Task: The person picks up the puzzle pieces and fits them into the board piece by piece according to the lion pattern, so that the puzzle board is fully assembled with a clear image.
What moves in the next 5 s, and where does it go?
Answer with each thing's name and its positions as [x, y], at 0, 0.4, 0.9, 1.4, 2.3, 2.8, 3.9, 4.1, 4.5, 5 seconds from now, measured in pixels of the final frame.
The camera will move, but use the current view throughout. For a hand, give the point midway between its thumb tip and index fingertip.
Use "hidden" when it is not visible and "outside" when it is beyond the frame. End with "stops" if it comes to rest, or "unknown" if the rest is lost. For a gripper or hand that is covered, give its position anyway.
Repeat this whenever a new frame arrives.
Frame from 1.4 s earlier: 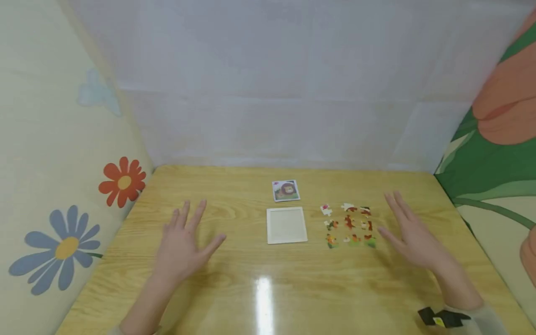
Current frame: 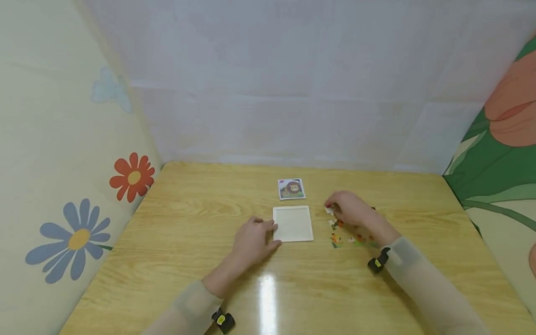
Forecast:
white puzzle piece with pink mark: [330, 210] [326, 207] [298, 204] [280, 215] stops
white puzzle piece with brown mane corner: [355, 206] [355, 206] [355, 206] [355, 206] [355, 206] [355, 206] [353, 206] [353, 206] [352, 206] [342, 198]
right hand: [312, 207] [310, 206] [282, 204] [266, 214] [266, 213] [284, 199] [335, 203] [336, 206] [336, 206] [326, 199]

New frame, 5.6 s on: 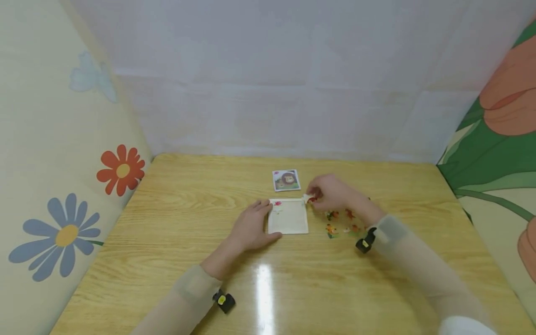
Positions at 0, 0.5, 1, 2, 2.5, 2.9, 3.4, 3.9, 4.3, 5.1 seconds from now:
white puzzle piece with brown mane corner: [309, 198] [289, 208] stops
puzzle piece with mane and dark green corner: [366, 201] [366, 201] [366, 201] [366, 201] [366, 201] [366, 201] [366, 201] [366, 200] [366, 199] [336, 192]
right hand: [293, 198] [276, 205] [272, 206] [269, 206] [276, 197] [311, 180] [339, 187] [349, 199] [348, 199] [317, 192]

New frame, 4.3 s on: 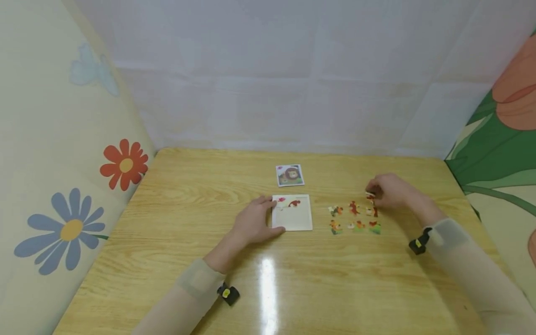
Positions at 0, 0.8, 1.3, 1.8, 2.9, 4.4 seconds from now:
puzzle piece with mane and dark green corner: [370, 195] [339, 188] [309, 200] [303, 202] stops
puzzle piece with green leaf and lion tail: [336, 210] [336, 210] [336, 210] [336, 210] [336, 210] [324, 202]
right hand: [352, 196] [321, 188] [292, 200] [285, 203] [303, 186] [305, 204]

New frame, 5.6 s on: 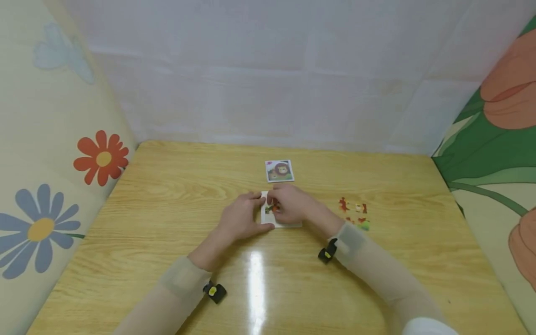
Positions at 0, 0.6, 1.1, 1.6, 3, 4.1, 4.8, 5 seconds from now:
red-brown lion mane puzzle piece: [344, 204] [344, 204] [344, 204] [344, 204] [345, 204] [312, 199] [282, 208] [282, 209]
right hand: [256, 208] [256, 207] [253, 205] [289, 177] [327, 203] [295, 198] [266, 207] [265, 207]

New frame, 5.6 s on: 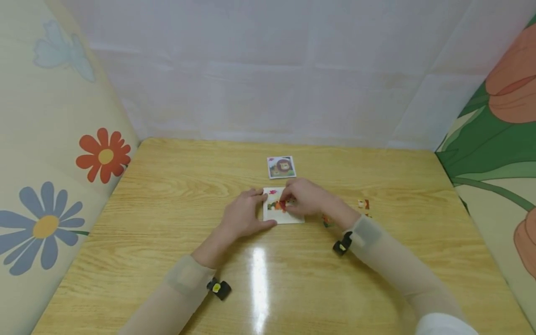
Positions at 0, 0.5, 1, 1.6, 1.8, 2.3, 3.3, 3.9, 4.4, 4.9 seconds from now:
lion face puzzle piece: [363, 204] [363, 204] [363, 204] [363, 204] [363, 204] [364, 202] [340, 195] [298, 198] [293, 204] [293, 203]
right hand: [266, 204] [278, 190] [312, 179] [339, 191] [342, 198] [344, 203] [321, 194] [280, 199] [277, 204] [277, 205]

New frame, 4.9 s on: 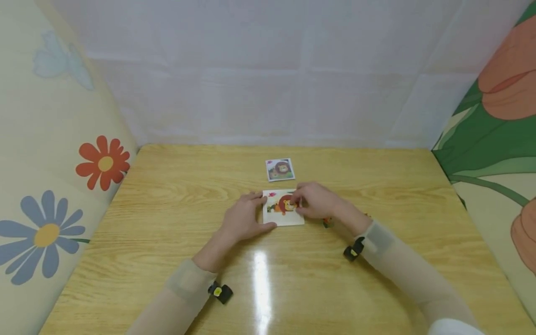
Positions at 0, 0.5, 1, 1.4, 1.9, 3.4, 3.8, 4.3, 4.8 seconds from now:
orange and green puzzle piece: [327, 221] [327, 221] [327, 221] [327, 221] [328, 221] [313, 216] [290, 212] [275, 214] [273, 215]
right hand: [276, 207] [275, 207] [296, 205] [309, 219] [310, 221] [296, 216] [272, 212] [257, 214] [254, 215]

